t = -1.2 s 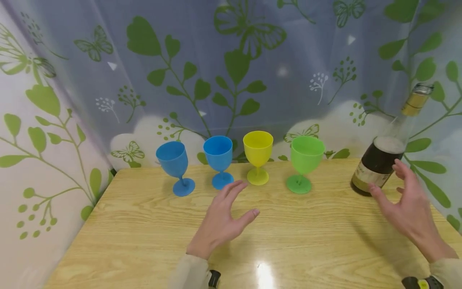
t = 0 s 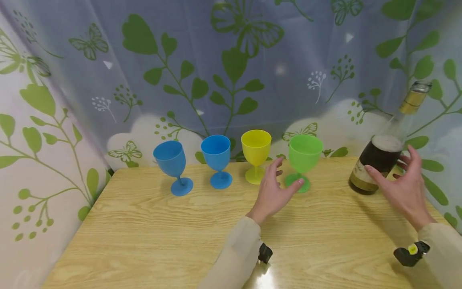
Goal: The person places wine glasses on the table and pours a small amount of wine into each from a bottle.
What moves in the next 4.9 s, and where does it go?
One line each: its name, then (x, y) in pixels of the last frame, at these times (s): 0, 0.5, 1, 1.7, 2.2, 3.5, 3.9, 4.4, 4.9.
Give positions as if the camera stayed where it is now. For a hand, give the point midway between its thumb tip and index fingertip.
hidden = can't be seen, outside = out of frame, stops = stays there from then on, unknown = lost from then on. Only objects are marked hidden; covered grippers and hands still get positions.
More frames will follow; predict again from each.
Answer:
green plastic goblet: (303, 161) (303, 161) (302, 158) (305, 170) (305, 172) stops
glass wine bottle with gold neck: (385, 146) (385, 146) (385, 146) (385, 147) (386, 148) (396, 167) (394, 176) (392, 186) (392, 190)
left hand: (290, 166) (298, 156) (298, 151) (302, 161) (301, 164) stops
right hand: (381, 156) (374, 151) (374, 150) (374, 148) (372, 150) (382, 168) (380, 177) (380, 184) (382, 187)

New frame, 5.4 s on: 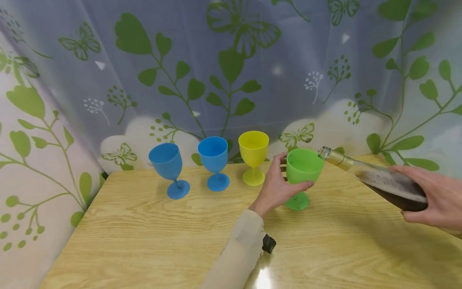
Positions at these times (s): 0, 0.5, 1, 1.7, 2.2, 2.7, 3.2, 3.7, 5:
right hand: (385, 186) (387, 186) (388, 183) (390, 181) stops

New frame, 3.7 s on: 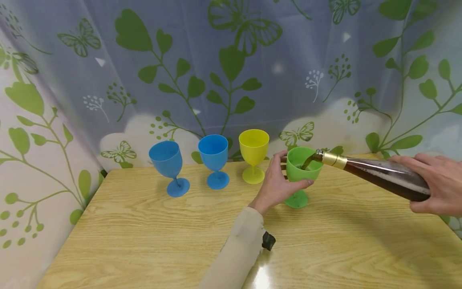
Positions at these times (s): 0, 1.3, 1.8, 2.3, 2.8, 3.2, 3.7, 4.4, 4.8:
green plastic goblet: (302, 173) (302, 174) (302, 173) (302, 173) (302, 173) (303, 174) (302, 167) (302, 151) (302, 153)
glass wine bottle with gold neck: (394, 180) (391, 178) (389, 180) (387, 181) (386, 178) (388, 178) (390, 175) (388, 174) (386, 174)
left hand: (297, 164) (297, 164) (297, 164) (297, 164) (297, 164) (298, 164) (299, 156) (299, 141) (299, 143)
right hand: (391, 178) (389, 178) (388, 179) (383, 181) (376, 179) (375, 177) (375, 176) stops

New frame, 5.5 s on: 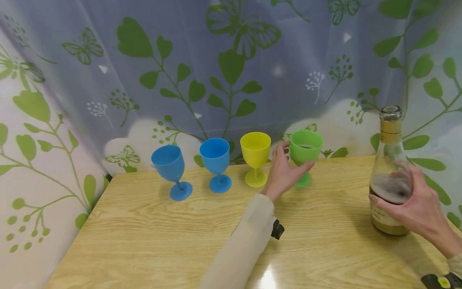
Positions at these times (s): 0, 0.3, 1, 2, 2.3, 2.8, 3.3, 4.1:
yellow plastic goblet: (256, 157) (256, 157) (256, 157) (258, 158) (261, 159) (260, 160) (266, 165) (268, 188)
glass wine bottle with gold neck: (391, 177) (392, 177) (394, 177) (395, 177) (395, 177) (392, 178) (383, 181) (361, 188)
left hand: (297, 151) (296, 160) (264, 158) (254, 153) (256, 154) (257, 153) (261, 156) (265, 176)
right hand: (376, 177) (376, 177) (378, 177) (380, 177) (379, 176) (377, 178) (368, 182) (349, 186)

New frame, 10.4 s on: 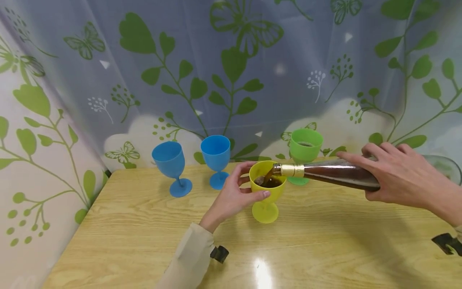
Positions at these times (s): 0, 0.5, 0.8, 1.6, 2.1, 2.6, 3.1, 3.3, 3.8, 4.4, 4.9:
yellow plastic goblet: (267, 189) (267, 188) (267, 189) (268, 189) (268, 179) (267, 163) (265, 157) stops
glass wine bottle with gold neck: (365, 174) (357, 184) (352, 189) (350, 187) (360, 179) (360, 177) (361, 177) (363, 178) (364, 181) (361, 183) (357, 187)
left hand: (262, 176) (263, 177) (264, 177) (265, 176) (265, 166) (264, 151) (262, 146) (261, 148) (253, 158) (224, 159) (213, 155)
right hand: (347, 174) (341, 180) (337, 185) (338, 184) (350, 179) (353, 179) (353, 179) (354, 180) (355, 183) (351, 185) (347, 187)

